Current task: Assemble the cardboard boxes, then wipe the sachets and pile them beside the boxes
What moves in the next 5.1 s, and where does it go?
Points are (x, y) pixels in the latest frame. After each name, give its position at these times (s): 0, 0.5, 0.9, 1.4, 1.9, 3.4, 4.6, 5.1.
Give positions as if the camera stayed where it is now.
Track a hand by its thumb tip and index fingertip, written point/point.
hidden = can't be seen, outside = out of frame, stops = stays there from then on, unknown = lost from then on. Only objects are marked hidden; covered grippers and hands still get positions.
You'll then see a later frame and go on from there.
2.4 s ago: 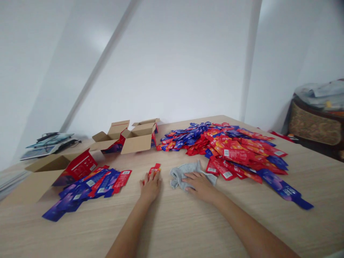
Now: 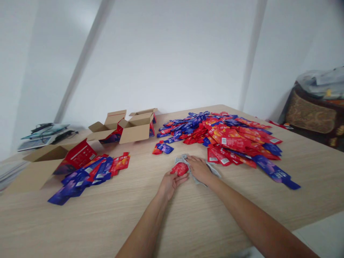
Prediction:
grey cloth: (192, 166) (197, 158) (188, 168) (189, 164) (188, 186) (194, 175) (191, 176) (192, 172)
red sachet: (180, 169) (180, 166) (177, 172) (181, 178) (176, 165) (152, 166) (118, 168) (124, 173)
red sachet: (157, 150) (157, 150) (157, 150) (157, 150) (157, 150) (157, 150) (157, 150) (165, 149)
left hand: (179, 172)/(180, 168) (177, 175)/(175, 163) (179, 176)/(177, 165) (177, 181)/(172, 161) (179, 169)/(174, 163) (167, 171)/(165, 164) (124, 172)/(128, 166) (168, 148)/(164, 148)
right hand: (190, 166)/(184, 160) (196, 157)/(193, 150) (188, 169)/(181, 164) (189, 162)/(187, 156) (181, 174)/(180, 163) (191, 158)/(191, 166) (188, 160)/(188, 167) (191, 157)/(188, 162)

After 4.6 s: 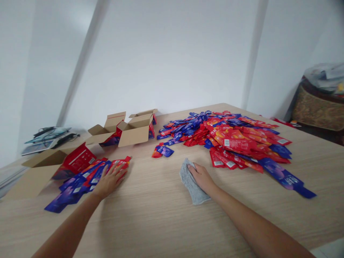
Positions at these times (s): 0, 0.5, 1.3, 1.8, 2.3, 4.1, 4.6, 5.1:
grey cloth: (192, 183) (194, 178) (197, 167) (194, 170) (193, 177) hidden (184, 197) (174, 200)
red sachet: (116, 174) (118, 183) stops
red sachet: (157, 153) (165, 153) (172, 167) (173, 158) (180, 180) (176, 171) (166, 167) (167, 170)
blue sachet: (165, 150) (171, 149) (191, 157) stops
left hand: (122, 177)/(127, 171) (168, 151)/(164, 151) (175, 172)/(173, 169) (171, 163)/(169, 157) (182, 180)/(178, 172) (176, 172)/(180, 169) (168, 169)/(168, 171) (173, 170)/(181, 165)
right hand: (189, 165)/(189, 172) (192, 162)/(189, 166) (198, 157)/(197, 155) (198, 158)/(196, 156) (192, 164)/(190, 161) unknown

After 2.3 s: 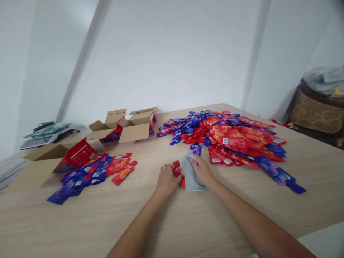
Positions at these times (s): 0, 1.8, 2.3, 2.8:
grey cloth: (191, 173) hidden (182, 191) (173, 193)
red sachet: (179, 174) (176, 165) (167, 161) (168, 164)
left hand: (182, 175)/(177, 168) (176, 167)/(180, 165) (168, 164)/(168, 166) (173, 165)/(180, 161)

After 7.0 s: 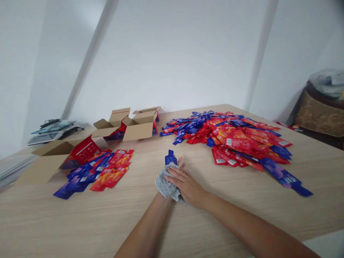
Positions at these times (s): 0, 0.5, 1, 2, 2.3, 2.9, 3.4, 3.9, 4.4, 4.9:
grey cloth: (168, 183) (185, 167) (192, 177) (198, 173) (198, 173) (199, 166) (201, 163) (185, 166) (197, 165) (181, 171)
blue sachet: (171, 162) (185, 171) (185, 163) (125, 169) (118, 171) (129, 167) stops
blue sachet: hidden hidden hidden (179, 139) (179, 139) (179, 139) (182, 144) (184, 153) (186, 164) (176, 180)
left hand: (172, 170)/(178, 163) (181, 167)/(184, 163) (179, 164)/(180, 163) (151, 161)/(155, 162) (136, 161)/(136, 157) (173, 143)/(172, 140) (185, 155)/(181, 149) (188, 183)/(185, 176) (183, 170)/(183, 162) (182, 168)/(186, 165)
right hand: (178, 190)/(164, 178) (188, 170)/(179, 162) (186, 165)/(181, 162) (195, 160)/(191, 157) (195, 160)/(191, 158) (201, 157)/(202, 150) (204, 155)/(205, 148) (192, 170)/(185, 163) (204, 160)/(197, 155) (185, 172)/(179, 164)

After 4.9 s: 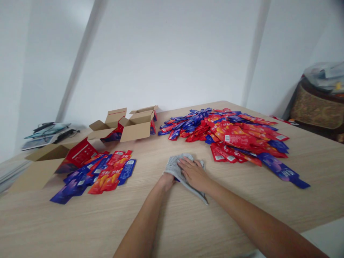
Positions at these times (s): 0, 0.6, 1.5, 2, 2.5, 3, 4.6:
grey cloth: (181, 169) (183, 171) (199, 164) (200, 167) (198, 168) (196, 167) (194, 160)
blue sachet: (175, 178) (176, 178) (183, 167) (163, 159) (113, 165) (114, 173) (114, 173)
left hand: (181, 167)/(185, 163) (183, 174)/(185, 169) (180, 165)/(181, 167) (168, 168)/(171, 160) (115, 173)/(127, 163) (135, 159)/(141, 153) (169, 147)/(171, 147)
right hand: (185, 171)/(178, 163) (187, 168)/(180, 161) (202, 150)/(201, 157) (200, 151)/(200, 158) (198, 152)/(199, 159) (197, 152)/(196, 156) (197, 156)/(198, 145)

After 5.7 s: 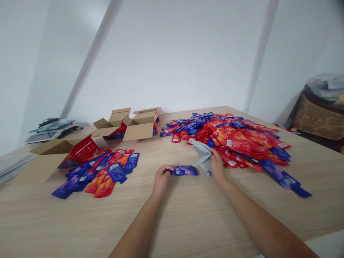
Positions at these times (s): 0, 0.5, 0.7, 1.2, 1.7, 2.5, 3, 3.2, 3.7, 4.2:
grey cloth: (203, 156) (184, 168) (195, 161) (182, 175) (190, 168) (189, 169) (190, 166) (191, 165) (195, 160) (183, 168)
blue sachet: (184, 171) (178, 174) (183, 173) (176, 187) (184, 185) (122, 156) (132, 159) stops
red sachet: (176, 138) (176, 138) (176, 138) (176, 138) (176, 138) (176, 138) (176, 138) (176, 138) (176, 140) (176, 176)
left hand: (171, 171)/(173, 169) (177, 175)/(176, 168) (177, 173)/(175, 168) (182, 175)/(181, 165) (182, 171)/(179, 165) (127, 165)/(130, 158) (144, 157)/(145, 150) (167, 143)/(164, 139) (175, 144)/(173, 142) (180, 174)/(181, 168)
right hand: (210, 155)/(205, 147) (191, 171)/(186, 163) (201, 164)/(195, 158) (186, 171)/(182, 162) (195, 158)/(193, 162) (194, 161)/(192, 163) (197, 158)/(195, 156) (197, 158)/(196, 156) (200, 155)/(200, 150) (184, 173)/(178, 165)

